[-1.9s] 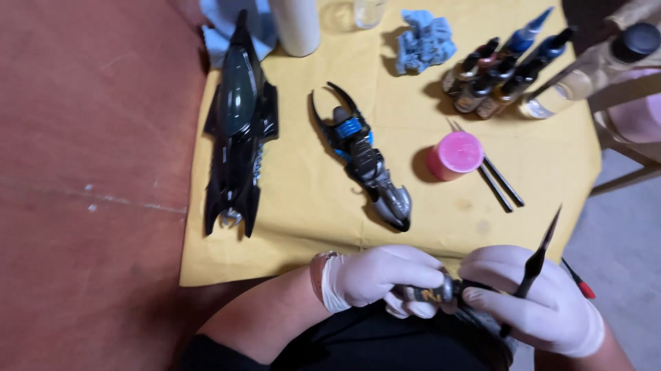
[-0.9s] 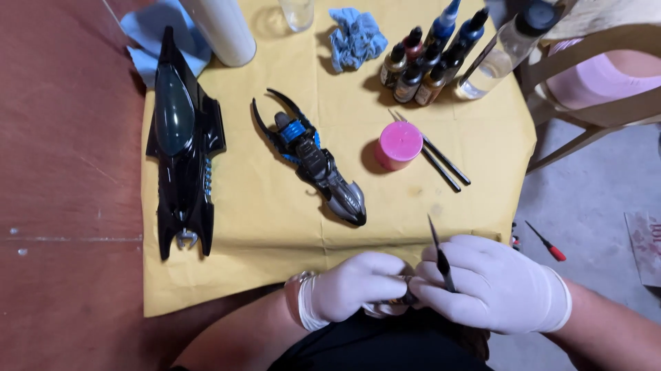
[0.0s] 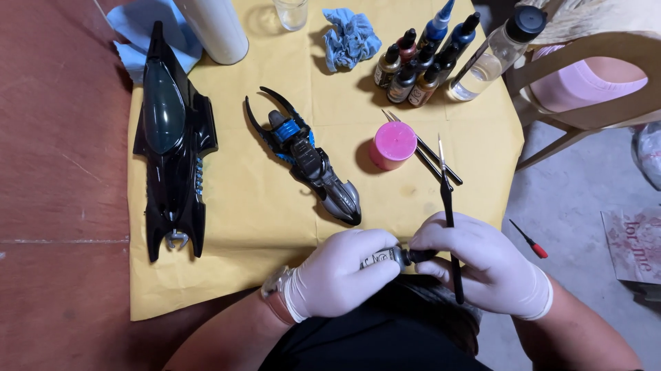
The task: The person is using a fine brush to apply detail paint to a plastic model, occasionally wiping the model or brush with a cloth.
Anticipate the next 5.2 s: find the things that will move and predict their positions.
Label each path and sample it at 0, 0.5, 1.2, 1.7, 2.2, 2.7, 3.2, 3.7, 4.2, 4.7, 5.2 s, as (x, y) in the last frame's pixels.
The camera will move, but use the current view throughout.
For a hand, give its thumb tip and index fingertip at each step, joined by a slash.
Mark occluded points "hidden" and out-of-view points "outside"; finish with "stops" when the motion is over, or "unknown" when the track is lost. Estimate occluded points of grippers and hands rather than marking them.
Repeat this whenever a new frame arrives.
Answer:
small gray paint dropper bottle: (382, 259) (363, 231) (372, 128) (383, 130) (387, 133) (388, 134) (389, 133) (389, 134) (377, 131) (397, 152) (417, 173)
small black bottle cap: (419, 256) (485, 170) (438, 146) (438, 146) (438, 146) (438, 146) (438, 146) (438, 146) (446, 150) (456, 156) (481, 160)
black fine paintbrush: (449, 216) (536, 151) (504, 141) (492, 138) (491, 139) (490, 139) (490, 140) (491, 138) (466, 126) (534, 127) (534, 152)
left hand: (391, 261)/(375, 270) (365, 241)/(383, 215) (363, 140)/(370, 119) (354, 126)/(371, 122) (351, 123)/(378, 117) (358, 121)/(378, 118) (359, 121)/(378, 119) (360, 120)/(377, 119) (362, 135)/(370, 120) (400, 162)/(410, 140) (418, 180)/(428, 160)
right hand: (423, 268)/(410, 249) (476, 180)/(490, 161) (462, 161)/(465, 138) (451, 162)/(454, 141) (450, 162)/(454, 140) (451, 161)/(454, 141) (450, 161)/(454, 141) (453, 158)/(454, 138) (450, 149)/(431, 146) (447, 169)/(477, 134) (484, 167)/(511, 142)

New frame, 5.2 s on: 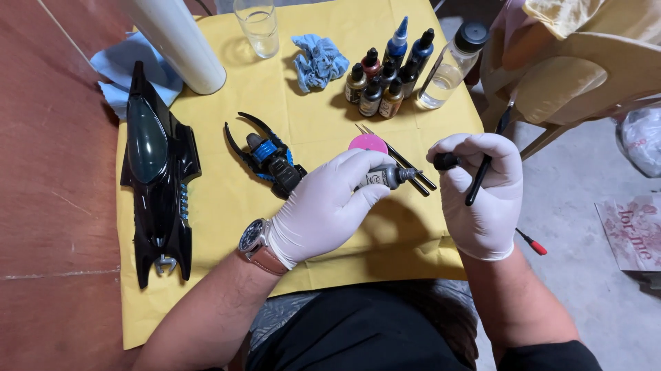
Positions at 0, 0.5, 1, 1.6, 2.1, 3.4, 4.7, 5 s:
small gray paint dropper bottle: (384, 178) (401, 207) (415, 270) (406, 258) (409, 247) (410, 240) (409, 120) (410, 120)
small black bottle cap: (445, 161) (442, 196) (451, 256) (440, 243) (440, 232) (438, 232) (417, 111) (417, 111)
black fine paintbrush: (492, 149) (480, 173) (478, 227) (462, 224) (465, 215) (462, 207) (447, 104) (492, 163)
left hand: (386, 185)/(394, 165) (407, 209)/(416, 204) (432, 277)/(427, 258) (416, 264)/(414, 237) (421, 260)/(410, 229) (413, 239)/(407, 223) (273, 208)/(263, 192) (272, 212)/(267, 197)
right hand: (449, 167)/(470, 142) (448, 203)/(462, 182) (451, 267)/(450, 249) (442, 258)/(434, 239) (448, 246)/(438, 226) (442, 245)/(430, 212) (419, 126)/(423, 90) (496, 165)/(487, 135)

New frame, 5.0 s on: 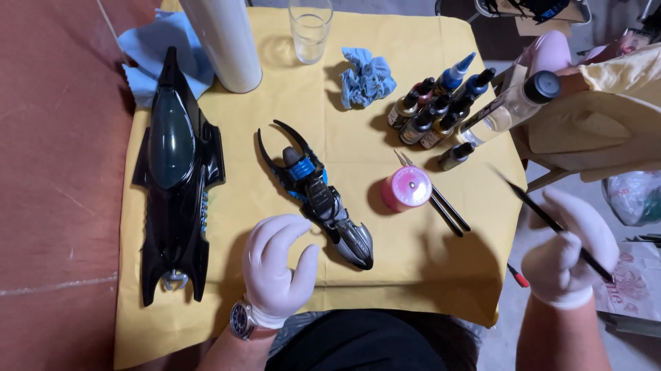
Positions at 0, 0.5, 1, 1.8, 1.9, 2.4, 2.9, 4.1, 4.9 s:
black fine paintbrush: (553, 224) (465, 206) (449, 195) (448, 187) stops
black fine paintbrush: (437, 207) (437, 207) (437, 207) (446, 194) (457, 197) (452, 302) (473, 308) (500, 213) (500, 204)
left hand: (310, 241)/(306, 224) (315, 242)/(312, 226) (317, 242)/(315, 226) (318, 243)/(316, 228) (318, 249)/(317, 235) (443, 290)/(445, 269) (447, 288)/(448, 274) (303, 232)/(314, 226) (302, 233)/(314, 227)
right hand: (565, 231)/(549, 193) (478, 228)/(469, 213) (449, 217)/(457, 216) (465, 213)/(468, 217) (474, 220)/(477, 225) (477, 322)/(471, 326) (482, 326)/(480, 303) (486, 203)/(485, 201) (485, 200)/(485, 196)

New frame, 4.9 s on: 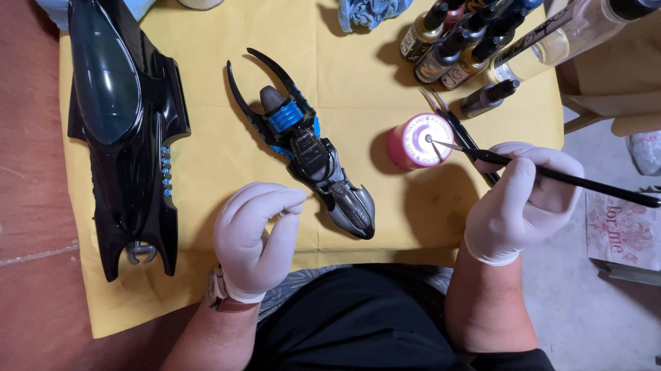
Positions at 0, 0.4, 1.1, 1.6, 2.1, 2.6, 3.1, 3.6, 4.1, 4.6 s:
black fine paintbrush: (544, 172) (547, 161) (548, 164) (548, 163) (537, 161) (540, 164) (542, 164) (544, 164) (540, 162) (518, 143)
left hand: (285, 206)/(300, 199) (285, 206)/(300, 199) (286, 204)/(301, 198) (287, 204)/(300, 199) (290, 204)/(304, 196) (369, 222)/(316, 173) (375, 220)/(327, 172) (384, 233)/(317, 185) (329, 249)/(278, 199) (309, 240)/(275, 214)
right hand: (523, 165)/(523, 160) (537, 152)/(533, 151) (538, 157)/(534, 153) (534, 154)/(530, 152) (545, 154)/(540, 149) (565, 172)/(550, 155) (564, 178)/(549, 150) (561, 178)/(548, 151) (552, 169)/(547, 148) (538, 160)/(527, 137)

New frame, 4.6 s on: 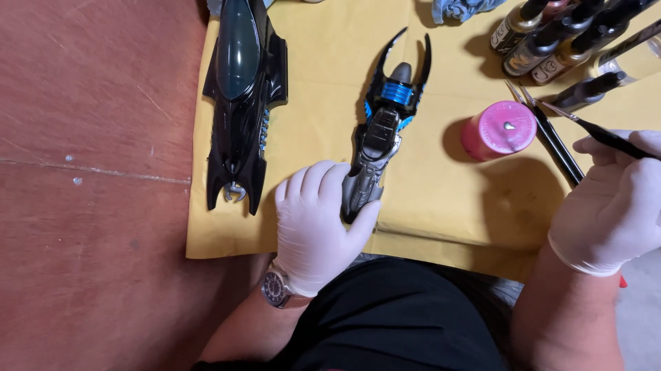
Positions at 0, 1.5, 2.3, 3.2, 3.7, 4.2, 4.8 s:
black fine paintbrush: (618, 142) (620, 149) (628, 158) (571, 205) (509, 202) (469, 210) (477, 216)
black and blue pronged plastic model: (381, 131) (385, 129) (391, 138) (391, 124) (372, 131) (349, 130) (349, 147)
left hand: (375, 200)/(349, 171) (366, 190)/(349, 148) (367, 194)/(362, 166) (396, 197)/(378, 140) (406, 171)/(376, 135) (404, 159)/(379, 125) (403, 159)/(384, 133)
right hand: (642, 163)/(631, 137) (623, 168)/(627, 141) (621, 168)/(634, 143) (556, 216)/(549, 193) (465, 201)/(484, 188) (432, 199)/(444, 189) (438, 201)/(446, 193)

